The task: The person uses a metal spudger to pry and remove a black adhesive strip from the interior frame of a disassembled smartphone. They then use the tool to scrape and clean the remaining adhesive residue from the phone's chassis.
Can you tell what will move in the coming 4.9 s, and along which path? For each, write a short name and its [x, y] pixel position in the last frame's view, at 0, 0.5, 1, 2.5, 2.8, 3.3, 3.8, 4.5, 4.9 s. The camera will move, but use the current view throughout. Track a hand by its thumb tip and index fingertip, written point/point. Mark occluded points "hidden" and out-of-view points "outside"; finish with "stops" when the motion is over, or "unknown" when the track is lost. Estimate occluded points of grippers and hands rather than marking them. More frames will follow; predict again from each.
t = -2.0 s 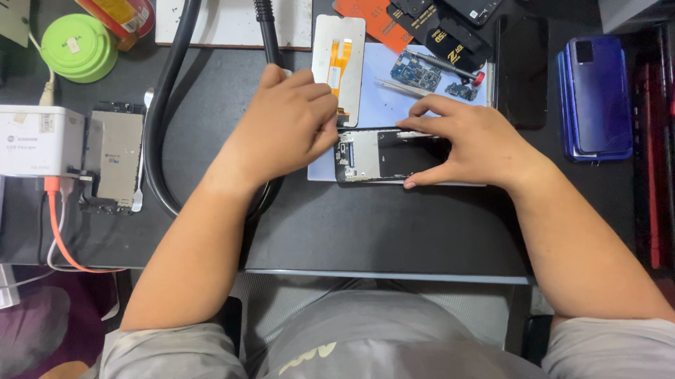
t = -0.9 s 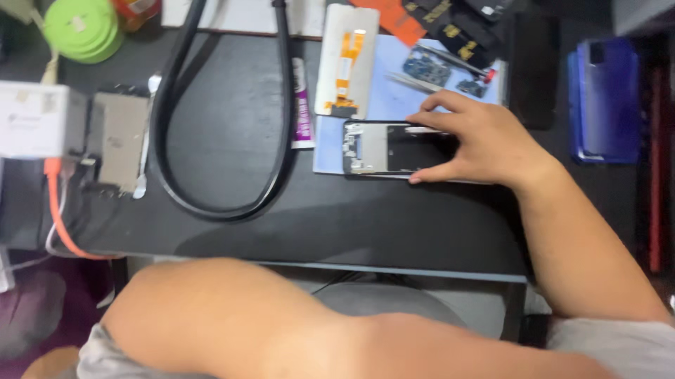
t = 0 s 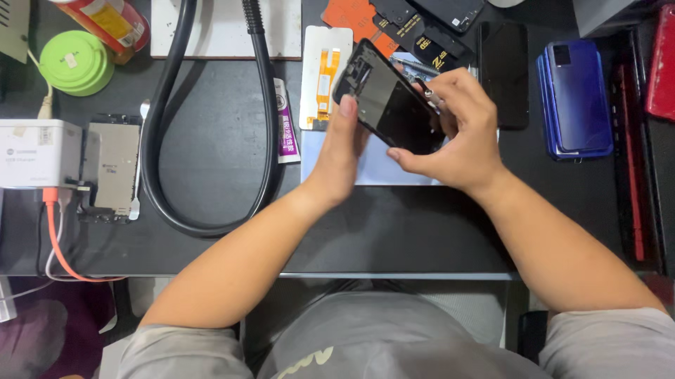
black smartphone chassis frame: [390, 101] [363, 138] [373, 149] [381, 165] [381, 165] [382, 174] stops
silver metal spudger with blade tip: [429, 95] [449, 88] [501, 98] [481, 135] [482, 133] [479, 141] [485, 144] stops
left hand: [346, 101]/[371, 66] [296, 78]/[390, 75] [322, 76]/[413, 93] [347, 90]/[426, 121] [349, 91]/[426, 124] [360, 98]/[430, 136] [359, 96]/[429, 130] [358, 98]/[424, 123] [360, 98]/[426, 122]
right hand: [391, 150]/[417, 88] [461, 93]/[453, 102] [471, 91]/[472, 76] [436, 117]/[445, 116] [434, 114]/[447, 114] [427, 125]/[441, 123] [437, 119]/[452, 123] [436, 125]/[453, 125] [435, 125]/[451, 124]

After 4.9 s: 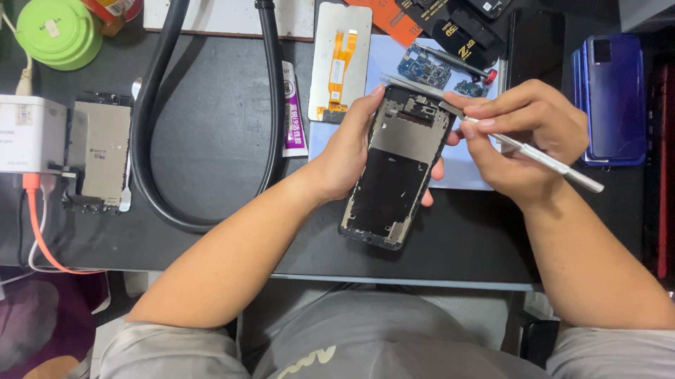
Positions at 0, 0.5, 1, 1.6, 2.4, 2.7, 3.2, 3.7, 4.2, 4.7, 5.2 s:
black smartphone chassis frame: [395, 167] [396, 170] [397, 168] [398, 167] [399, 166] [401, 167] [397, 171] [395, 170] [396, 163] [401, 156] [408, 160]
silver metal spudger with blade tip: [523, 147] [512, 145] [523, 142] [532, 140] [525, 144] [540, 150] [473, 160] [512, 147] [551, 132] [512, 149] [487, 152]
left hand: [379, 83]/[451, 114] [383, 86]/[453, 125] [380, 85]/[451, 117] [379, 83]/[450, 113] [380, 81]/[449, 110] [388, 88]/[447, 119] [392, 94]/[443, 128] [385, 86]/[448, 116] [380, 81]/[442, 113] [369, 79]/[442, 107] [362, 94]/[443, 113]
right hand: [462, 118]/[482, 119] [454, 126]/[472, 123] [464, 118]/[482, 122] [468, 110]/[485, 115] [472, 112]/[491, 110] [496, 96]/[510, 66] [435, 111]/[451, 111] [471, 104]/[482, 104] [561, 90]/[513, 90] [472, 112]/[481, 112] [454, 121]/[469, 120]

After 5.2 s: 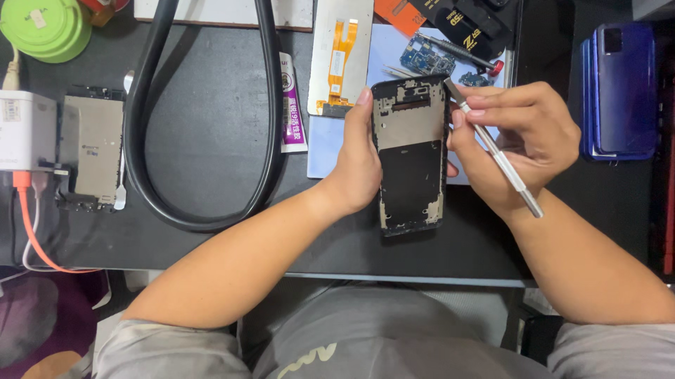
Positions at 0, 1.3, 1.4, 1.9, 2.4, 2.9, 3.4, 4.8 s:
black smartphone chassis frame: [410, 155] [418, 162] [418, 162] [417, 163] [417, 164] [409, 168] [417, 167] [399, 165]
silver metal spudger with blade tip: [493, 147] [480, 157] [479, 157] [477, 156] [496, 154] [512, 155] [502, 162] [468, 146]
left hand: [363, 86]/[447, 106] [371, 123]/[424, 119] [371, 121]/[424, 119] [370, 119]/[424, 113] [372, 104]/[449, 122] [368, 91]/[454, 126] [367, 101]/[454, 128] [384, 86]/[441, 123]
right hand: [458, 114]/[475, 113] [447, 123]/[461, 119] [446, 121]/[462, 121] [443, 121]/[456, 119] [458, 118]/[476, 125] [466, 127]/[487, 131] [468, 131]/[481, 134] [443, 104]/[458, 107]

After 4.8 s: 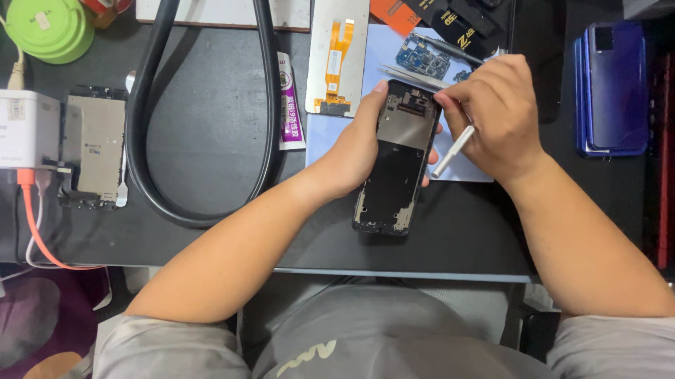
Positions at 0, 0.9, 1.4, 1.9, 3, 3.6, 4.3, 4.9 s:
silver metal spudger with blade tip: [464, 138] [466, 125] [506, 110] [506, 123] [485, 131] [484, 134] [496, 137] [495, 146]
left hand: [380, 79]/[437, 116] [375, 78]/[435, 106] [369, 71]/[433, 100] [356, 70]/[436, 108] [351, 85]/[430, 97] [352, 87]/[432, 100] [356, 82]/[439, 116] [353, 93]/[438, 107]
right hand: [438, 97]/[453, 99] [437, 90]/[453, 96] [488, 69]/[474, 94] [459, 96]/[473, 94] [444, 107]/[458, 100] [445, 108]/[456, 104] [453, 114]/[464, 112] [460, 115]/[473, 117]

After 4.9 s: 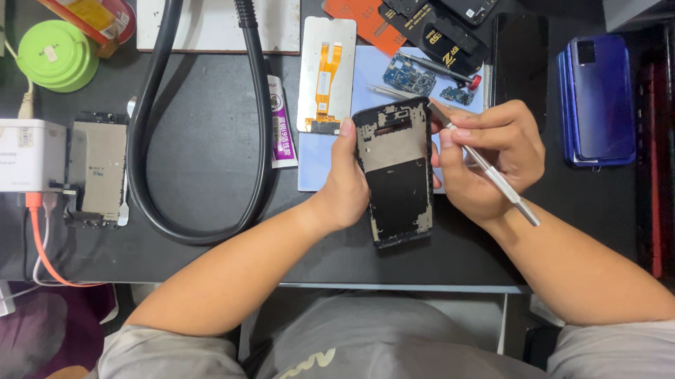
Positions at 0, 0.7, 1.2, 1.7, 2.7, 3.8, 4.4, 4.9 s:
black smartphone chassis frame: [394, 173] [400, 170] [402, 172] [398, 172] [397, 174] [373, 126] [400, 165] [406, 155]
silver metal spudger with blade tip: [482, 162] [470, 166] [469, 165] [472, 164] [473, 169] [558, 96] [565, 268] [490, 237]
left hand: [344, 114]/[428, 124] [352, 127]/[420, 130] [356, 130]/[416, 131] [353, 126]/[418, 129] [347, 126]/[416, 126] [313, 109]/[363, 75] [345, 155]/[382, 115] [362, 146]/[379, 121]
right hand: [448, 132]/[459, 135] [432, 132]/[447, 131] [429, 132]/[445, 131] [436, 130]/[447, 133] [430, 129]/[441, 132] [511, 80]/[545, 53] [500, 264]/[555, 240] [439, 197]/[486, 222]

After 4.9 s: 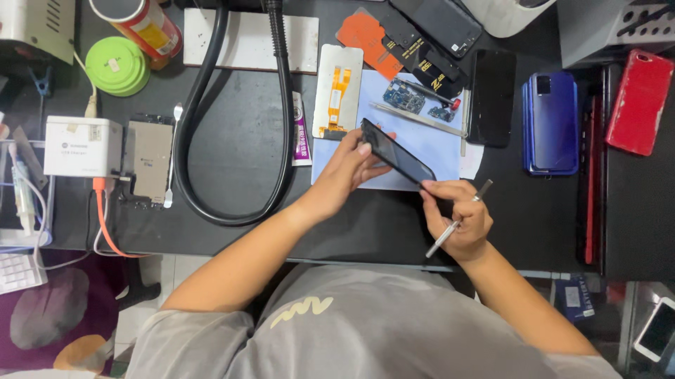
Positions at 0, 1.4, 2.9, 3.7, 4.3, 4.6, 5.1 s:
black smartphone chassis frame: [399, 156] [401, 179] [398, 179] [397, 178] stops
silver metal spudger with blade tip: [458, 221] [510, 155] [381, 148] stops
left hand: [365, 147]/[379, 128] [374, 189]/[391, 166] stops
right hand: [422, 190]/[455, 209] [503, 140]/[514, 122] [393, 155]/[389, 146] stops

